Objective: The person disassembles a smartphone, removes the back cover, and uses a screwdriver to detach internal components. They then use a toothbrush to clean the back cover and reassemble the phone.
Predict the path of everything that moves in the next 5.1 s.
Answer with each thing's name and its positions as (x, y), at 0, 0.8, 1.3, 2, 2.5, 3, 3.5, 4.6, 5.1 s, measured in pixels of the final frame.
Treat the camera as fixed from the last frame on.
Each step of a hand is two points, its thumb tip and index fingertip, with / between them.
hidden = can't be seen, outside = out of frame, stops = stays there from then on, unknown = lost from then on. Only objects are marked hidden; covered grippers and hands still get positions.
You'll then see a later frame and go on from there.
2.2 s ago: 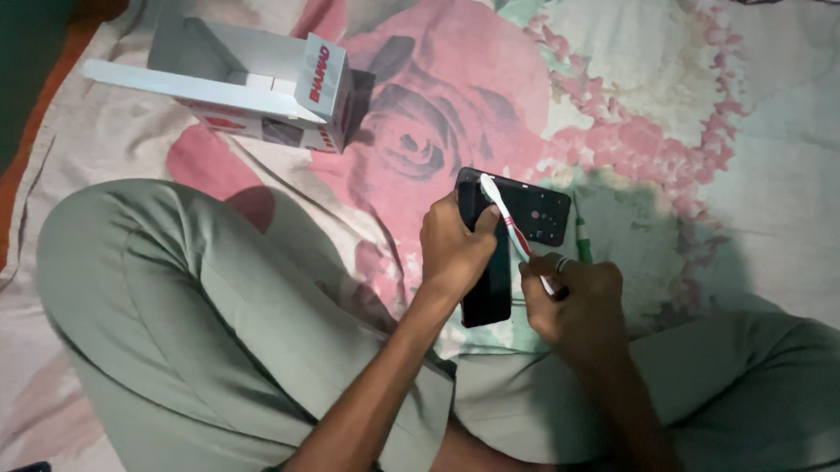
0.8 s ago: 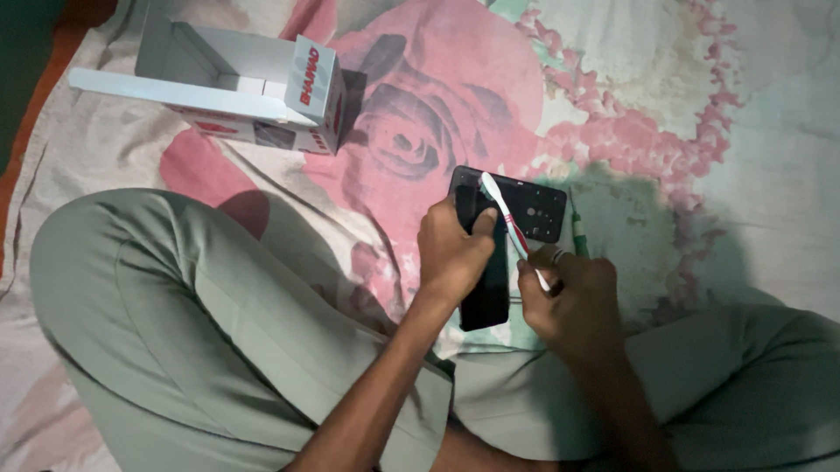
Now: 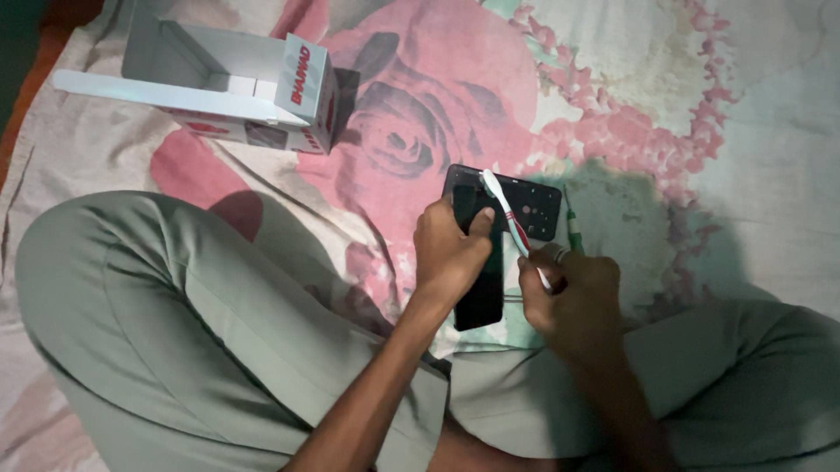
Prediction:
black smartphone with exposed battery: (479, 262) (478, 248) (393, 202) (351, 201) (359, 214) (389, 236) (494, 288) (500, 301) (497, 308)
red and white toothbrush: (516, 229) (639, 223) (587, 235) stops
left hand: (489, 212)/(478, 211) (486, 194)/(488, 196) (356, 121)/(388, 139) (267, 118)/(309, 128) (308, 111)/(353, 156) (312, 136)/(401, 178) (510, 256)/(496, 199) (535, 241)/(541, 245) (530, 240)/(541, 245)
right hand: (524, 264)/(526, 265) (628, 250)/(645, 243) (612, 280)/(625, 246) (533, 301)/(536, 291) (462, 308)/(466, 296) (522, 261)/(524, 262) (557, 242)/(561, 230) (549, 251)/(552, 230) (544, 254)/(547, 229)

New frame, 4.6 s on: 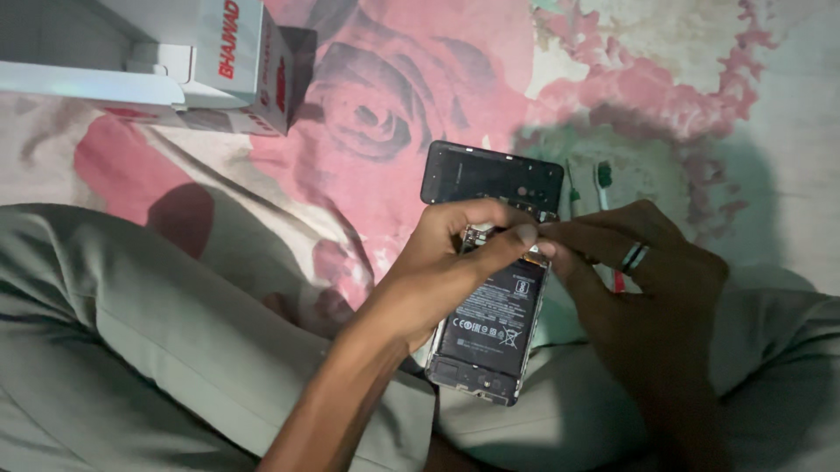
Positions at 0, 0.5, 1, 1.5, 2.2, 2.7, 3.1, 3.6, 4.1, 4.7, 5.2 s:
black smartphone with exposed battery: (492, 309) (489, 316) (467, 298) (469, 292) (465, 290) (463, 293) (464, 294) (463, 294) (461, 296) (464, 292) (481, 291)
green screwdriver: (574, 203) (574, 203) (574, 203) (597, 207) (673, 232) (682, 252) (679, 255) (674, 254) (664, 257) (664, 253) (655, 259)
left hand: (534, 237)/(541, 240) (527, 236)/(540, 239) (495, 221)/(505, 222) (499, 215)/(500, 220) (499, 215)/(497, 222) (500, 220)/(497, 226) (503, 223)/(501, 231) (504, 221)/(501, 230) (507, 226)/(503, 235) (474, 249)/(521, 212) (495, 266)/(533, 180)
right hand: (550, 249)/(555, 224) (545, 252)/(548, 222) (598, 234)/(610, 222) (602, 223)/(617, 196) (620, 205)/(683, 206) (591, 212)/(671, 205) (592, 217)/(670, 208) (591, 215)/(663, 210) (587, 222)/(658, 204) (594, 208)/(668, 202) (590, 215)/(658, 204)

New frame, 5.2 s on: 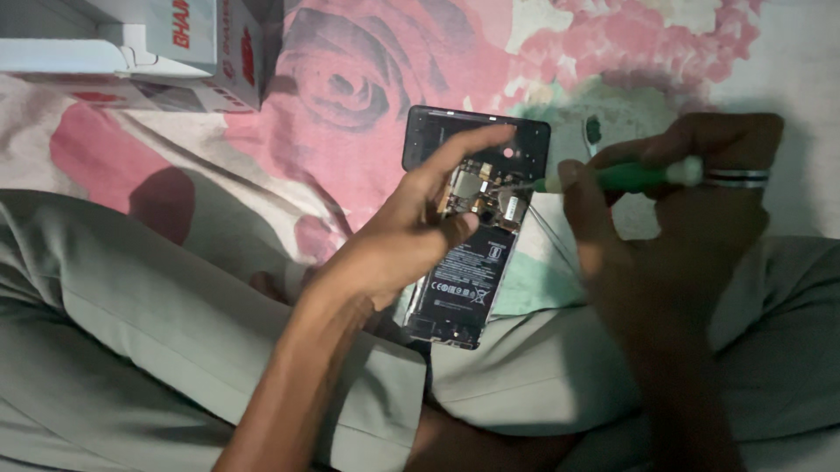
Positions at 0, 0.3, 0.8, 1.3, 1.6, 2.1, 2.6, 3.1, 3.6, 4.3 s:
black smartphone with exposed battery: (466, 257) (473, 255) (478, 256) (478, 258) (480, 258) (481, 257) (480, 263) (483, 269) (478, 271) (474, 271)
green screwdriver: (609, 178) (617, 184) (584, 198) (620, 180) (615, 179) (612, 178) (580, 190) (584, 193) (580, 190) (572, 191)
left hand: (480, 231)/(514, 136) (490, 232)/(523, 145) (494, 237)/(529, 147) (498, 210)/(525, 140) (496, 213)/(506, 145) (499, 212)/(521, 170) (499, 215)/(523, 187) (504, 225)/(525, 193) (498, 226)/(519, 193) (490, 227)/(507, 196)
right hand: (572, 165)/(642, 145) (570, 175)/(656, 142) (543, 186)/(626, 166) (587, 177)/(667, 154) (582, 178)/(668, 162) (577, 171)/(663, 154) (543, 182)/(597, 163) (548, 189)/(607, 176) (562, 186)/(593, 178) (556, 191)/(564, 175)

